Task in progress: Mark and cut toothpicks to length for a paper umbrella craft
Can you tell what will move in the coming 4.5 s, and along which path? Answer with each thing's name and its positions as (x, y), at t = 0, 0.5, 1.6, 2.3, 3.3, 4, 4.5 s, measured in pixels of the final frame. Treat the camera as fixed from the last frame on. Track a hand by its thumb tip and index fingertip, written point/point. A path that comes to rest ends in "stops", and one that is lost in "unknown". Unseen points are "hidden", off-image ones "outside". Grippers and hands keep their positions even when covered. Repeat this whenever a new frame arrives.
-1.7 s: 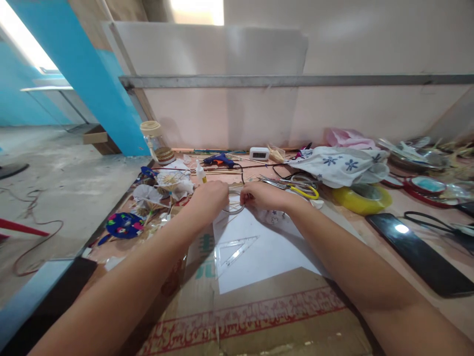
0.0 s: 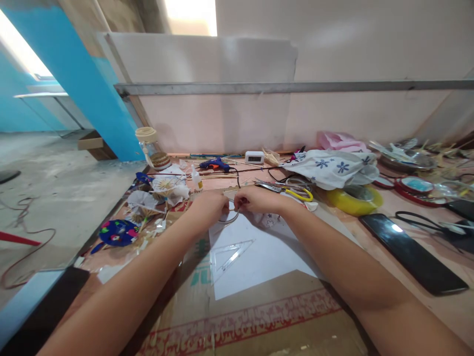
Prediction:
clear triangle ruler: (228, 255) (228, 255) (238, 248) (240, 249) (235, 251) (229, 256) (233, 254)
clear pen with red markings: hidden hidden hidden hidden (259, 219) (244, 246) (251, 245)
left hand: (229, 213)/(229, 204) (224, 212)/(222, 206) (220, 267)/(236, 252) (233, 276)/(243, 255) (245, 281)/(249, 258) (255, 293)/(254, 268) (256, 289)/(256, 266)
right hand: (242, 209)/(236, 210) (242, 205)/(235, 204) (247, 217)/(243, 219) (282, 184)/(274, 180) (252, 217)/(234, 218) (235, 252)/(228, 249) (243, 250)/(236, 249)

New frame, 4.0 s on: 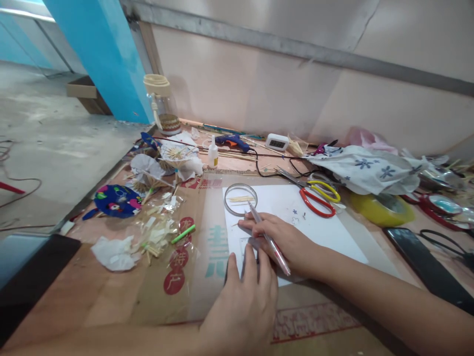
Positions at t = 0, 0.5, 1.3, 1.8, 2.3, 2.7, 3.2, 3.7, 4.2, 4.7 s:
clear triangle ruler: (246, 246) (249, 245) (251, 244) (252, 242) (251, 243) (246, 237) (250, 238) stops
clear pen with red markings: (269, 239) (276, 240) (256, 210) (269, 213) (267, 212) (275, 232) (283, 239) (289, 247) stops
wooden toothpick: (236, 225) (236, 225) (236, 225) (236, 225) (245, 222) (249, 231) (253, 229) (255, 232) stops
left hand: (278, 294)/(273, 263) (278, 289)/(275, 262) (274, 286)/(274, 256) (277, 289)/(275, 258) (278, 290)/(275, 258) (270, 280)/(270, 251) (274, 279)/(272, 254) (270, 285)/(274, 257) (279, 281)/(276, 256) (275, 275)/(269, 252)
right hand: (257, 244)/(251, 240) (264, 243)/(258, 241) (255, 217)/(249, 217) (268, 216)/(261, 221) (265, 218)/(259, 219) (264, 236)/(267, 240) (270, 240)/(270, 243) (276, 251)/(273, 253) (276, 255)/(269, 255) (276, 256)/(270, 255)

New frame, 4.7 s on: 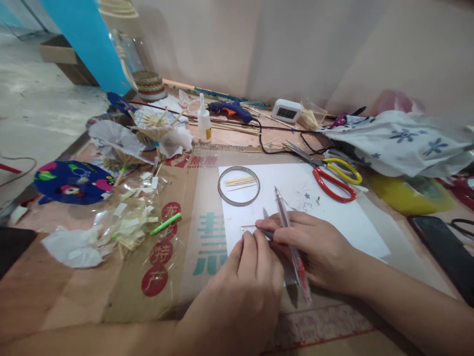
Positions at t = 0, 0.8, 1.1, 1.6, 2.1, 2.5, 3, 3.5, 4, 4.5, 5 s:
clear triangle ruler: (245, 232) (249, 234) (248, 234) (257, 236) (261, 236) stops
clear pen with red markings: (293, 244) (291, 246) (291, 247) (292, 248) (331, 246) (391, 245) (414, 193) (390, 203) (329, 221) (323, 228) (327, 236)
wooden toothpick: (251, 226) (252, 226) (253, 225) (253, 225) (260, 224) (263, 225) (263, 224) (264, 224) (262, 224) stops
left hand: (277, 279)/(269, 246) (275, 280)/(269, 241) (269, 272)/(264, 243) (252, 267)/(257, 239) (248, 265)/(255, 241) (245, 263)/(255, 243) (244, 262)/(255, 243) (242, 261)/(255, 243) (245, 263)/(257, 242) (250, 265)/(257, 241) (253, 265)/(256, 243)
right hand: (277, 251)/(270, 251) (280, 250)/(268, 247) (280, 251)/(269, 249) (278, 250)/(272, 253) (293, 242)/(283, 237) (350, 217)/(317, 207) unknown

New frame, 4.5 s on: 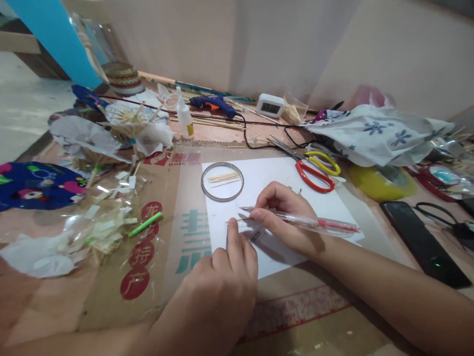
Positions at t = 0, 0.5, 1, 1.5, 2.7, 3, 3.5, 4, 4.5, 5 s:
clear pen with red markings: (299, 219) (304, 226) (302, 224) (302, 224) (281, 239) (270, 245) (268, 220) (273, 197) (223, 190) (241, 199)
wooden toothpick: (244, 220) (243, 220) (243, 219) (243, 219) (241, 220) (240, 213) (238, 201) stops
right hand: (251, 212)/(261, 213) (254, 213)/(271, 220) (253, 214)/(269, 219) (253, 213)/(270, 218) (256, 222)/(249, 225) (248, 224)/(245, 229) (254, 202)/(242, 205) (243, 176)/(235, 180) (230, 182)/(222, 186) (244, 196)/(236, 191)

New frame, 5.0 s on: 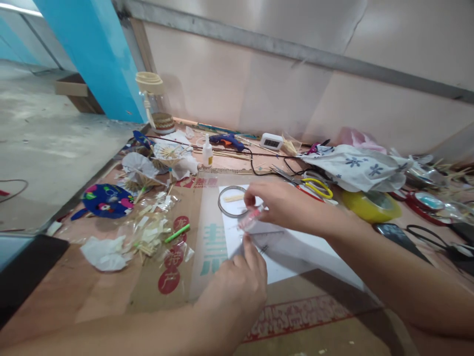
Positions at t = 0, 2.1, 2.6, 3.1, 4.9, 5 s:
clear pen with red markings: (253, 215) (297, 251) stops
right hand: (254, 213)/(249, 208) (268, 241)/(256, 232) (267, 239)/(257, 234) (268, 240)/(258, 236) stops

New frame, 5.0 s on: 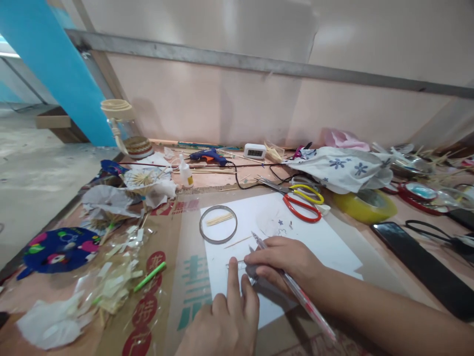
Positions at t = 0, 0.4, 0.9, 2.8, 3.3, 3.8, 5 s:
clear pen with red markings: (293, 286) (294, 286) (297, 290) (300, 279) (300, 278) (306, 284) (309, 292)
right hand: (257, 274)/(249, 268) (258, 273)/(249, 268) (259, 271)/(250, 268) (261, 266)/(259, 256) (259, 266)/(264, 267) (261, 267)/(265, 269) (260, 273)/(267, 273)

